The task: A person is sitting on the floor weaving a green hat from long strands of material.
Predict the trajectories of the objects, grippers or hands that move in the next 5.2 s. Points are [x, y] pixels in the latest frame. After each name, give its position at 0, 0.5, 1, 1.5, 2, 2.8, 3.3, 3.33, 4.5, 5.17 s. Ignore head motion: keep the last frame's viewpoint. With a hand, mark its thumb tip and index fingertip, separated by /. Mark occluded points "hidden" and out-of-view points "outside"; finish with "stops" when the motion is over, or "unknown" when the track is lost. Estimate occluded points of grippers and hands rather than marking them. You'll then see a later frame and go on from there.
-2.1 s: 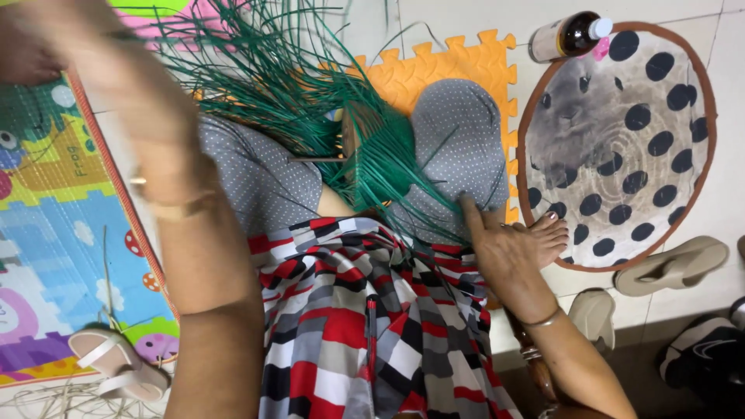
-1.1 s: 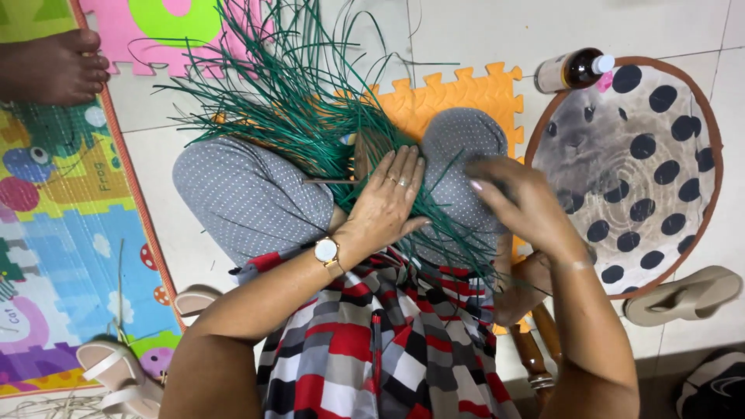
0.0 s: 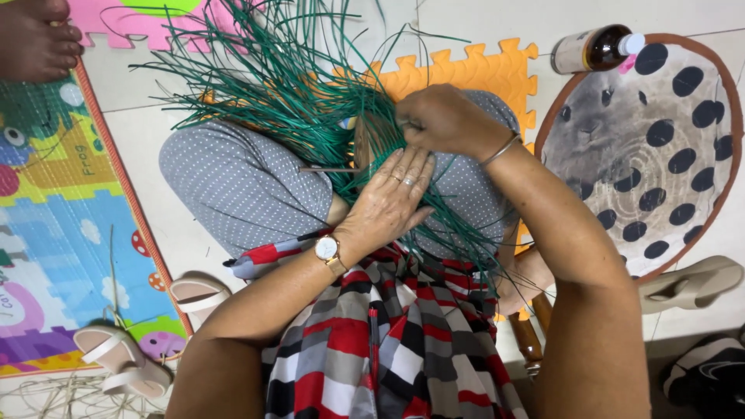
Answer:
green woven hat with long loose strands: [382, 151] [387, 150] [387, 149] [390, 151] [394, 154] [405, 167] [403, 153] [401, 147] [396, 167] [390, 177]
left hand: [435, 207]/[435, 156] [437, 207]/[439, 156] [436, 206]/[440, 156] [439, 209]/[442, 160] [430, 204]/[429, 153] [342, 168]/[347, 166] [378, 166]/[374, 175] [378, 167]/[373, 177] [375, 161]/[369, 175] [372, 160]/[370, 145]
right hand: [413, 126]/[404, 122] [423, 133]/[411, 131] [413, 129]/[406, 125] [421, 131]/[404, 127] [415, 134]/[414, 133] [289, 259]/[285, 248] [374, 234]/[364, 227] [394, 202]/[386, 197] [437, 152]/[424, 127] [370, 147]/[372, 142]

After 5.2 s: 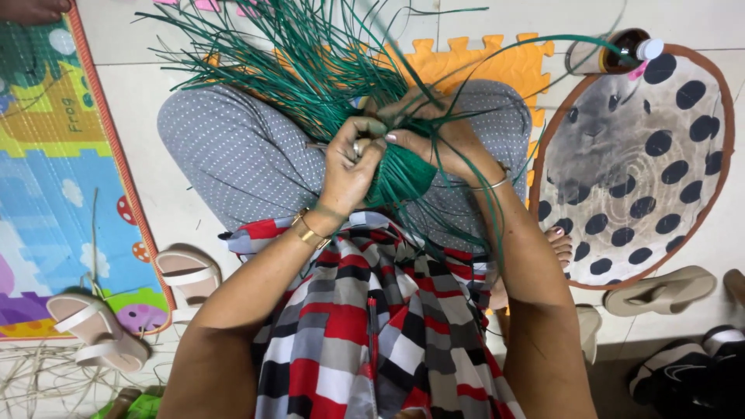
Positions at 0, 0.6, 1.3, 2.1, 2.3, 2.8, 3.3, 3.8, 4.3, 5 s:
green woven hat with long loose strands: [399, 165] [393, 168] [402, 156] [408, 144] [414, 156] [421, 159] [412, 142] [404, 140] [402, 179] [378, 172]
single green strand: hidden hidden hidden [328, 160] [296, 179] hidden hidden hidden [176, 234] [176, 234]
left hand: [383, 146]/[382, 130] [387, 138]/[378, 130] [384, 141]/[375, 145] [303, 170]/[302, 166] [250, 154]/[243, 148] [218, 123]/[220, 122] [238, 177]/[234, 175] [145, 160]/[145, 149] [414, 149]/[380, 100] [406, 141]/[384, 99]
right hand: [386, 131]/[389, 126] [401, 155]/[393, 155] unknown

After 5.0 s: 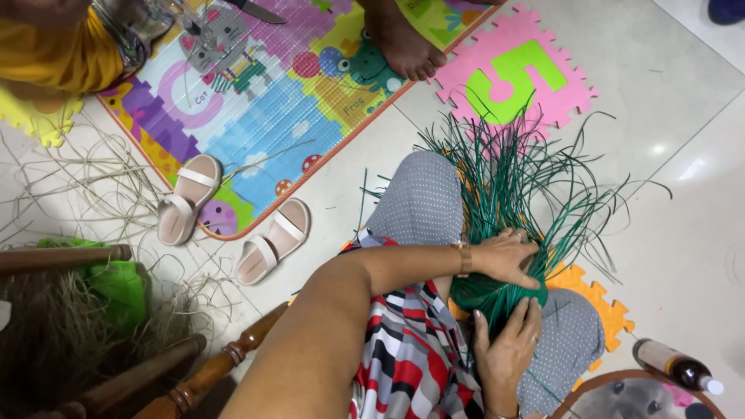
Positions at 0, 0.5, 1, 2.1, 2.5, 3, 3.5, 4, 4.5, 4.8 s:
green woven hat with long loose strands: [501, 289] [483, 287] [496, 295] [543, 292] [554, 296] [547, 294] [541, 291] [543, 292] [540, 290] [549, 292]
left hand: [534, 289]/[532, 252] [523, 266]/[518, 251] [538, 286]/[528, 261] [560, 278]/[553, 258] [676, 295]/[677, 273] [554, 270]/[558, 262] [546, 266]/[551, 264] [548, 273]/[548, 263] [549, 265]/[545, 260] [551, 273]/[548, 264]
right hand: [478, 315]/[524, 301] [502, 291]/[531, 272] [509, 298]/[548, 291] [571, 295]/[594, 292] [559, 293]/[579, 275] [559, 277]/[566, 267] [558, 276]/[566, 271] [566, 270]/[570, 268] [554, 286]/[560, 279] [573, 266]/[580, 263]

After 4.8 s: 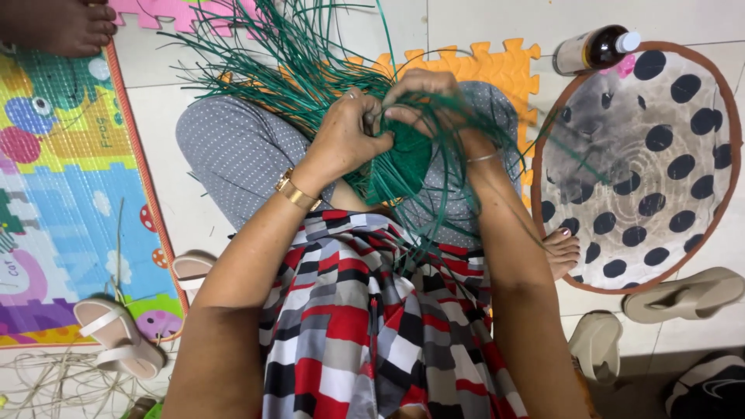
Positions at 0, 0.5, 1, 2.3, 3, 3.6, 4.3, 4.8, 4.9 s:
left hand: [383, 137]/[371, 135] [386, 126]/[374, 125] [387, 125]/[369, 127] [393, 121]/[375, 127] [391, 119]/[374, 126] [392, 122]/[379, 123] stops
right hand: [388, 117]/[389, 109] [397, 137]/[396, 133] [400, 111]/[395, 113] [397, 139]/[405, 120] [401, 129]/[404, 119] [405, 112]/[406, 100] [398, 114]/[411, 114] [400, 117]/[405, 109] [399, 115]/[404, 106]

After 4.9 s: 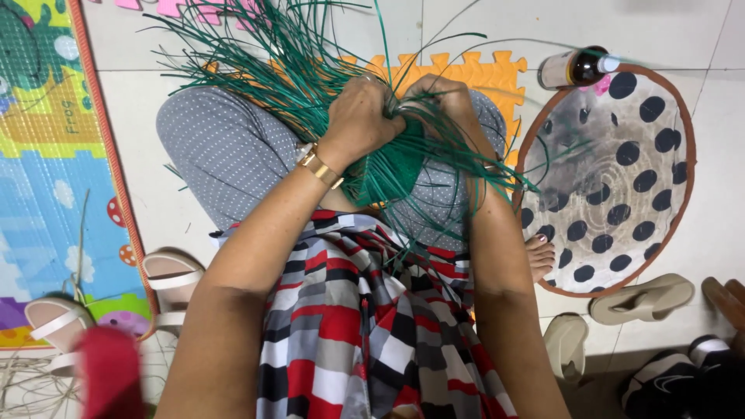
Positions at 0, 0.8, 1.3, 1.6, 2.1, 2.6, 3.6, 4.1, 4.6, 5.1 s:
left hand: [396, 121]/[382, 118] [395, 113]/[375, 115] [393, 121]/[373, 116] [392, 112]/[371, 110] [395, 118]/[373, 111] [399, 112]/[377, 106] [406, 118]/[388, 108] [358, 62]/[351, 39] unknown
right hand: [403, 115]/[408, 106] [405, 111]/[410, 105] [406, 109]/[407, 100] [420, 113]/[419, 106] [410, 106]/[412, 98] [417, 154]/[429, 126] [521, 187]/[519, 177] [407, 150]/[408, 150] [408, 116]/[409, 116] [412, 114]/[408, 109]

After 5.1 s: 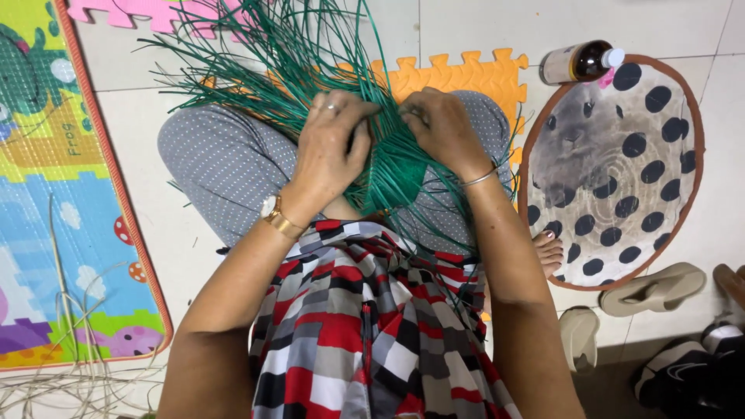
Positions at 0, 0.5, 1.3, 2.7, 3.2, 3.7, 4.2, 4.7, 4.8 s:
left hand: [370, 124]/[379, 108] [383, 127]/[386, 117] [381, 128]/[384, 111] [373, 142]/[366, 153] [374, 143]/[364, 154] [374, 143]/[367, 153] [373, 141]/[366, 151] [369, 141]/[365, 121] [368, 141]/[368, 125]
right hand: [408, 119]/[404, 115] [404, 115]/[403, 116] [404, 120]/[403, 122] [394, 152]/[421, 153] [415, 70]/[410, 91] [418, 144]/[401, 133] [399, 149]/[377, 132] [385, 130]/[371, 121] [383, 131]/[372, 119]

